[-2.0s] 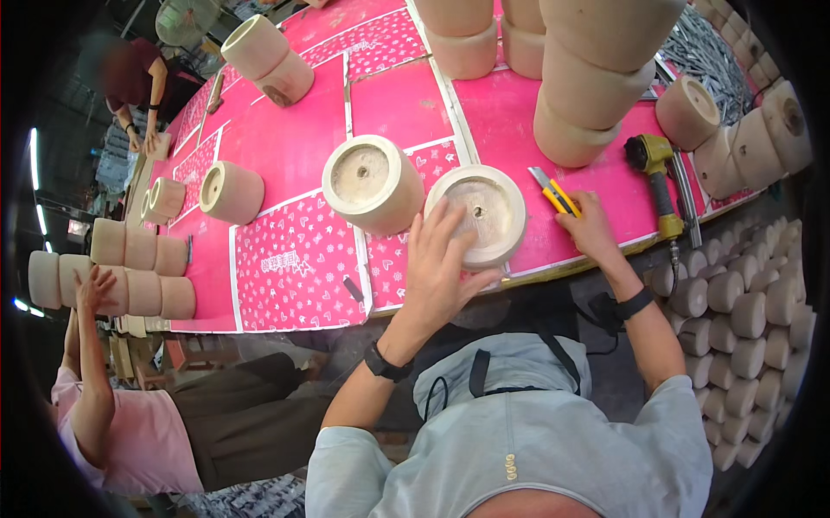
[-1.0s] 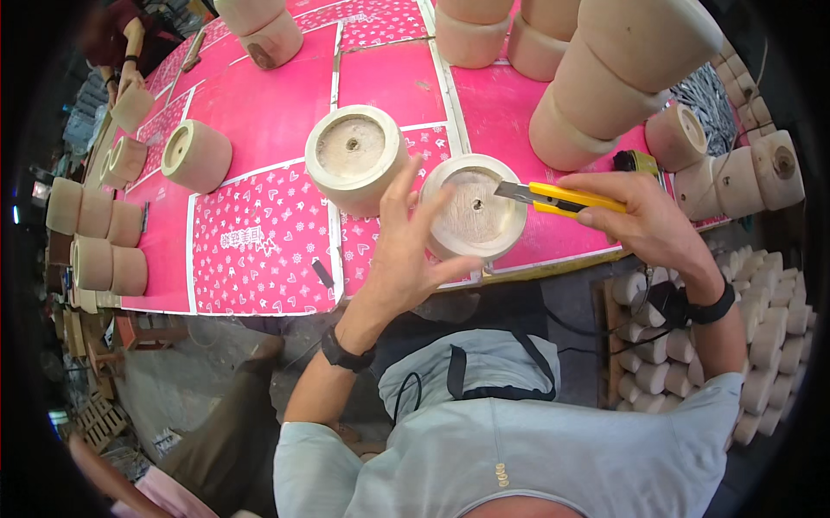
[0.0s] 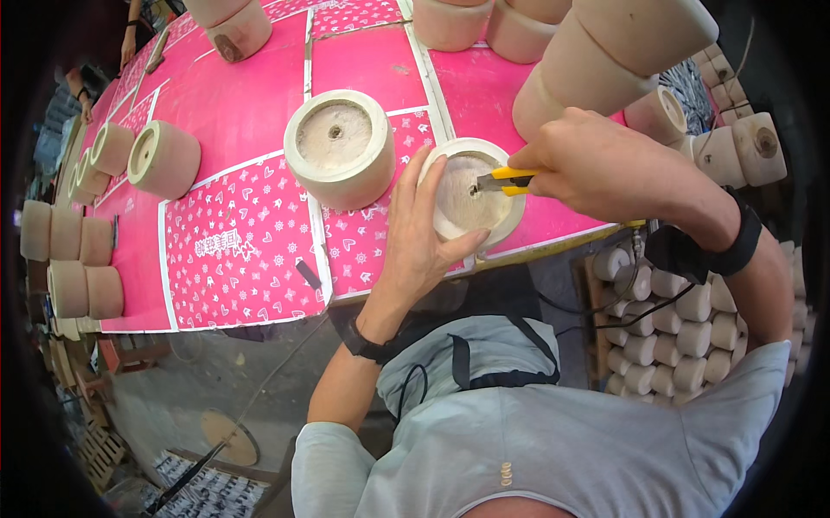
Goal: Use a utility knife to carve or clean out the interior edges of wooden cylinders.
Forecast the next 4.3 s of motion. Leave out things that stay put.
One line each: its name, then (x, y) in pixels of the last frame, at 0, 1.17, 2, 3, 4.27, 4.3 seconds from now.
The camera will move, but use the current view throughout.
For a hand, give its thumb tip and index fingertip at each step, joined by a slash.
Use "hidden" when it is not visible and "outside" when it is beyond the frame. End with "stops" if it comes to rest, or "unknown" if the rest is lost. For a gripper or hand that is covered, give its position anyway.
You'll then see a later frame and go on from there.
yellow utility knife: (516, 181) (546, 182) (558, 178) (518, 198) stops
left hand: (478, 232)/(444, 155) (487, 249)/(447, 164) (445, 202)/(429, 166) (445, 191)/(448, 158) (442, 198)/(449, 169) (442, 198)/(450, 169)
right hand: (544, 179)/(526, 167) (577, 186)/(553, 171) (591, 189)/(572, 172) (544, 200)/(521, 187) (549, 208)/(526, 190) (548, 207)/(524, 189)

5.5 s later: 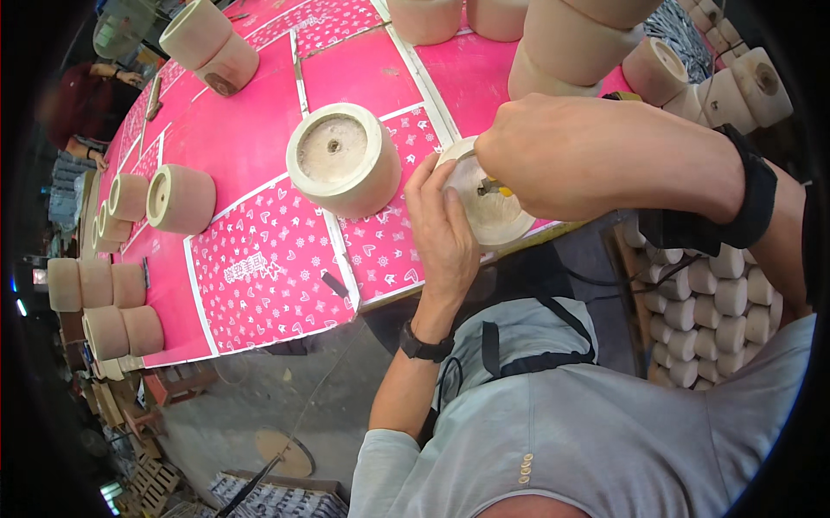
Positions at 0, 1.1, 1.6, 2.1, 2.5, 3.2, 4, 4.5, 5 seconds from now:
yellow utility knife: (501, 189) (535, 178) (580, 149) (557, 176) (548, 171) (564, 194) (556, 171) (555, 162) (529, 176)
wooden cylinder with recessed end: (486, 193) (501, 194) (502, 189) (495, 195) (503, 134) (165, 0) (156, 7) (156, 7) hidden
wooden cylinder with recessed end: (342, 159) (342, 159) (342, 159) (342, 159) (342, 159) (342, 159) (342, 158) (433, 202) (434, 204)
left hand: (450, 191)/(450, 160) (447, 193)/(447, 164) (446, 198)/(442, 167) (484, 257)/(470, 220) (476, 238)/(443, 181) (160, 9)/(135, 11) (310, 159)/(303, 142) (405, 197)/(377, 160) (410, 182)/(391, 153)
right hand: (540, 180)/(535, 174) (561, 174)/(539, 166) (605, 163)/(575, 144) (564, 179)/(555, 165) (560, 177)/(552, 163) (574, 198)/(567, 189) (565, 179)/(557, 168) (568, 167)/(557, 163) (551, 176)/(527, 156)

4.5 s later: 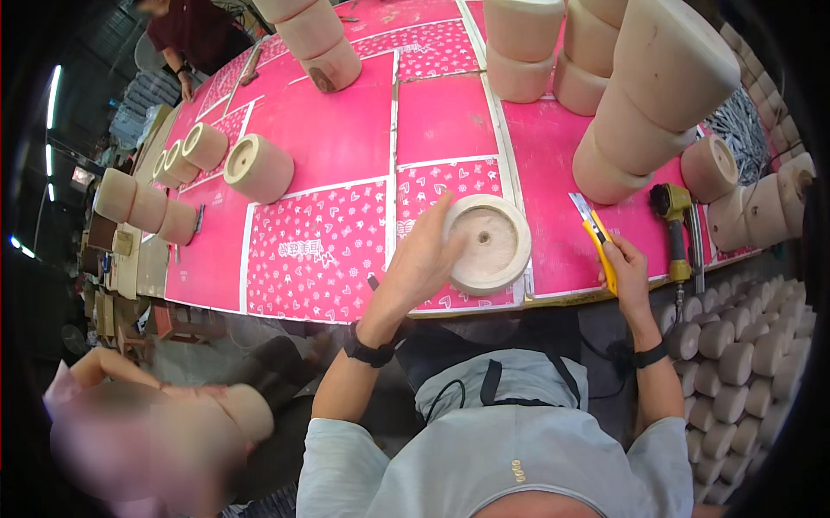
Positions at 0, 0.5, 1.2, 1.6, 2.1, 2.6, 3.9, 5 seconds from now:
yellow utility knife: (597, 237) (567, 244) (521, 247) (519, 258) (534, 254) (569, 237) (544, 244) (568, 242)
wooden cylinder with recessed end: (484, 243) (484, 245) (489, 243) (487, 244) (488, 247) (500, 252) (492, 244) (504, 266)
left hand: (463, 233)/(447, 195) (469, 222)/(461, 193) (464, 214)/(465, 198) (462, 217)/(463, 199) (459, 226)/(454, 203) (480, 225)/(482, 192) (470, 220)/(465, 199) (514, 222)/(524, 208)
right hand: (606, 244)/(598, 238) (584, 247)/(570, 226) (547, 260)/(531, 242) (538, 270)/(526, 255) (557, 265)/(544, 248) (583, 245)/(571, 227) (566, 254)/(553, 230) (593, 253)/(580, 234)

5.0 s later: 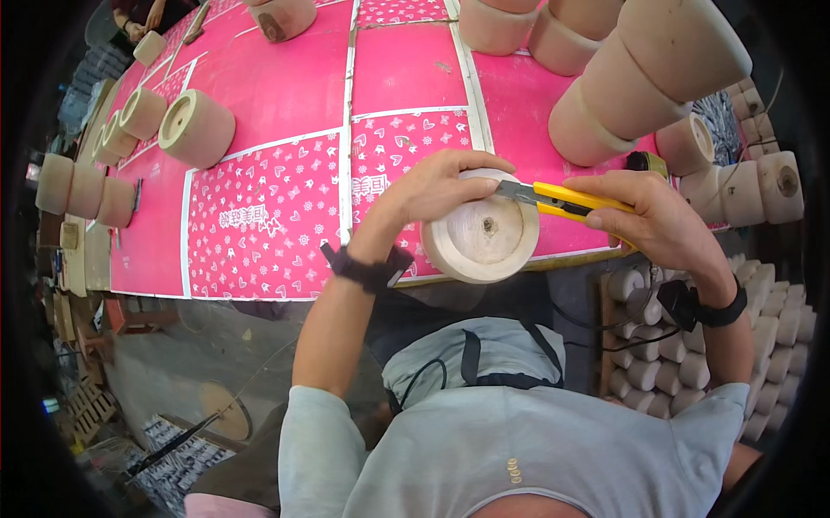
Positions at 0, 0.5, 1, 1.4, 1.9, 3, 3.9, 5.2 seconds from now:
yellow utility knife: (563, 202) (544, 210) (530, 217) (535, 231) (552, 226) (527, 220) (555, 216) (540, 202)
wooden cylinder with recessed end: (481, 227) (481, 223) (479, 222) (479, 222) (480, 224) (482, 221) (485, 222) (346, 48)
left hand: (494, 177)/(501, 162) (501, 169)/(507, 171) (501, 169)/(505, 172) (501, 168)/(505, 171) (499, 167)/(503, 168) (457, 193)/(453, 170) (453, 192)/(452, 171) (328, 110)/(298, 64)
right hand: (592, 216)/(574, 193) (578, 218)/(557, 197) (578, 232)/(563, 220) (565, 246)/(564, 244) (581, 246)/(558, 222) (575, 231)/(551, 217) (586, 227)/(563, 211) (544, 224)/(552, 194)

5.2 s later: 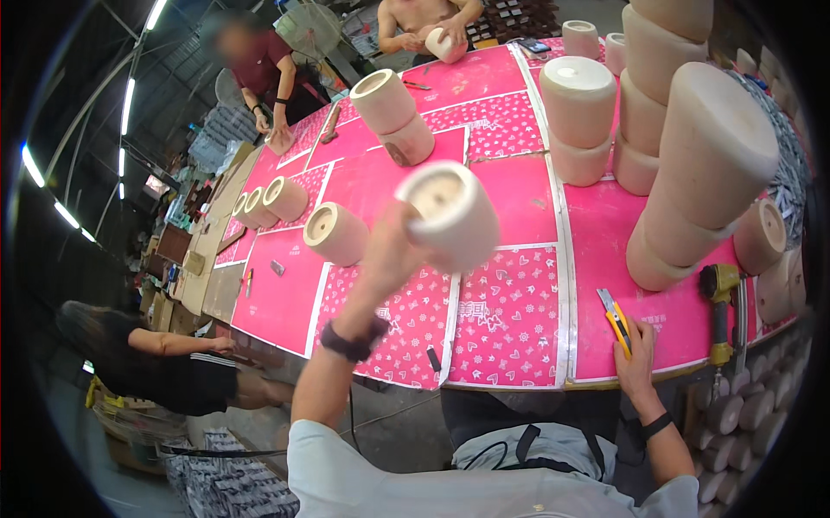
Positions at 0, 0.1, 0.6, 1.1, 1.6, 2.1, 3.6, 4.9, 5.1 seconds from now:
yellow utility knife: (619, 325) (619, 325) (625, 335) (629, 325) (629, 321) (634, 318) (613, 320) (639, 326) (639, 326)
wooden cylinder with recessed end: (447, 215) (412, 176) (360, 164) stops
wooden cylinder with recessed end: (336, 233) (336, 233) (336, 233) (336, 233) (334, 236) (338, 237) (331, 140) stops
wooden cylinder with pinkish recess: (717, 140) (717, 140) (717, 140) (717, 140) (717, 140) (717, 140) (717, 140) (573, 336) (539, 320)
left hand: (439, 254)/(416, 217) (408, 205)/(382, 178) (368, 169)/(346, 159) (407, 215)/(397, 197) (346, 251)/(322, 236) (356, 259)/(338, 250) (628, 223)/(618, 138) (563, 368)/(559, 279) (521, 360)/(504, 283)
right hand: (620, 346)/(630, 318) (620, 348)/(630, 322) (625, 362)/(637, 333) (632, 349)/(642, 323) (632, 343)/(642, 318) (638, 341)/(648, 317) (612, 340)/(625, 318) (620, 321)/(610, 295) (563, 337)/(575, 286)

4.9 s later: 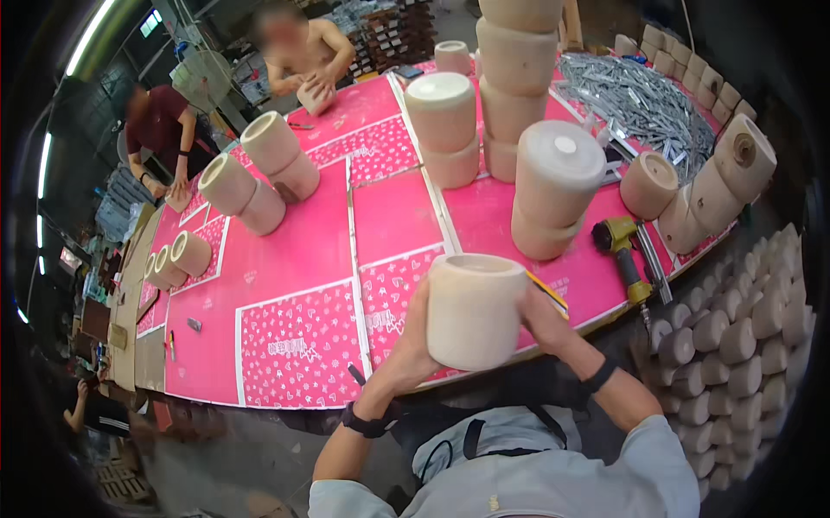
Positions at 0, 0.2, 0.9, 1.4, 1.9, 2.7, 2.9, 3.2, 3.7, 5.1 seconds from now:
yellow utility knife: (546, 289) (546, 289) (533, 282) (546, 281) (477, 291) (461, 316) (465, 313) (481, 301) (488, 300) (461, 300)
wooden cylinder with pinkish recess: (475, 311) (439, 307) (435, 310) (442, 307) (440, 307) (444, 306) (443, 307) (444, 306) (447, 319) (446, 321)
left hand: (474, 340)/(441, 261) (435, 348)/(397, 282) (420, 319)/(395, 280) (441, 299)/(417, 260) (418, 291)/(414, 268) (417, 289)/(415, 267) (417, 290)/(413, 267) (417, 289)/(411, 268) (425, 290)/(415, 272) (421, 299)/(422, 284)
right hand: (515, 285)/(502, 270) (466, 315)/(466, 271) (547, 302)/(549, 279) (554, 295)/(553, 278) (499, 296)/(485, 275) (473, 328)/(471, 313) (480, 323)/(476, 306) (495, 308)/(487, 288) (512, 305)/(493, 285) (496, 295)/(472, 285)

